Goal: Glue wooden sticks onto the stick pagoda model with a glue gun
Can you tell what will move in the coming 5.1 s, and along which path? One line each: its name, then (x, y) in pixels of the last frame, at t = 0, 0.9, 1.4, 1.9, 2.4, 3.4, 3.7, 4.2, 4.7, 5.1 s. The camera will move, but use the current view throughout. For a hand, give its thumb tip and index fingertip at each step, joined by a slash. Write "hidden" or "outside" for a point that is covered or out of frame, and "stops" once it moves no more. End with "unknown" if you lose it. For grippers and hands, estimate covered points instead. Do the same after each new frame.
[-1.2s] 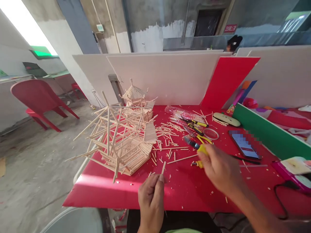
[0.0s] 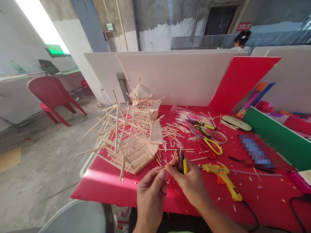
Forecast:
yellow and black utility knife: (183, 166) (195, 179) (195, 179) (195, 179) (195, 179) (195, 179) (195, 179) (184, 178) (191, 182) (189, 184)
short wooden stick: (164, 168) (156, 165) (153, 159) (152, 157) (151, 158) (152, 157) (155, 158) (158, 167) (165, 172) (169, 173)
left hand: (163, 173)/(161, 169) (154, 161)/(154, 167) (151, 156)/(151, 166) (148, 152)/(150, 165) (148, 150)/(150, 163) (150, 151)/(151, 164) (154, 157)/(153, 168) (162, 172)/(161, 171) (168, 177)/(167, 178) (172, 180)/(169, 181)
right hand: (167, 166)/(170, 167) (165, 168)/(162, 168) (158, 161)/(156, 161) (157, 158)/(155, 159) (156, 158)/(155, 157) (157, 160)/(156, 159) (159, 163)/(157, 162) (186, 183)/(186, 173) (194, 191)/(190, 172) (195, 190)/(188, 173)

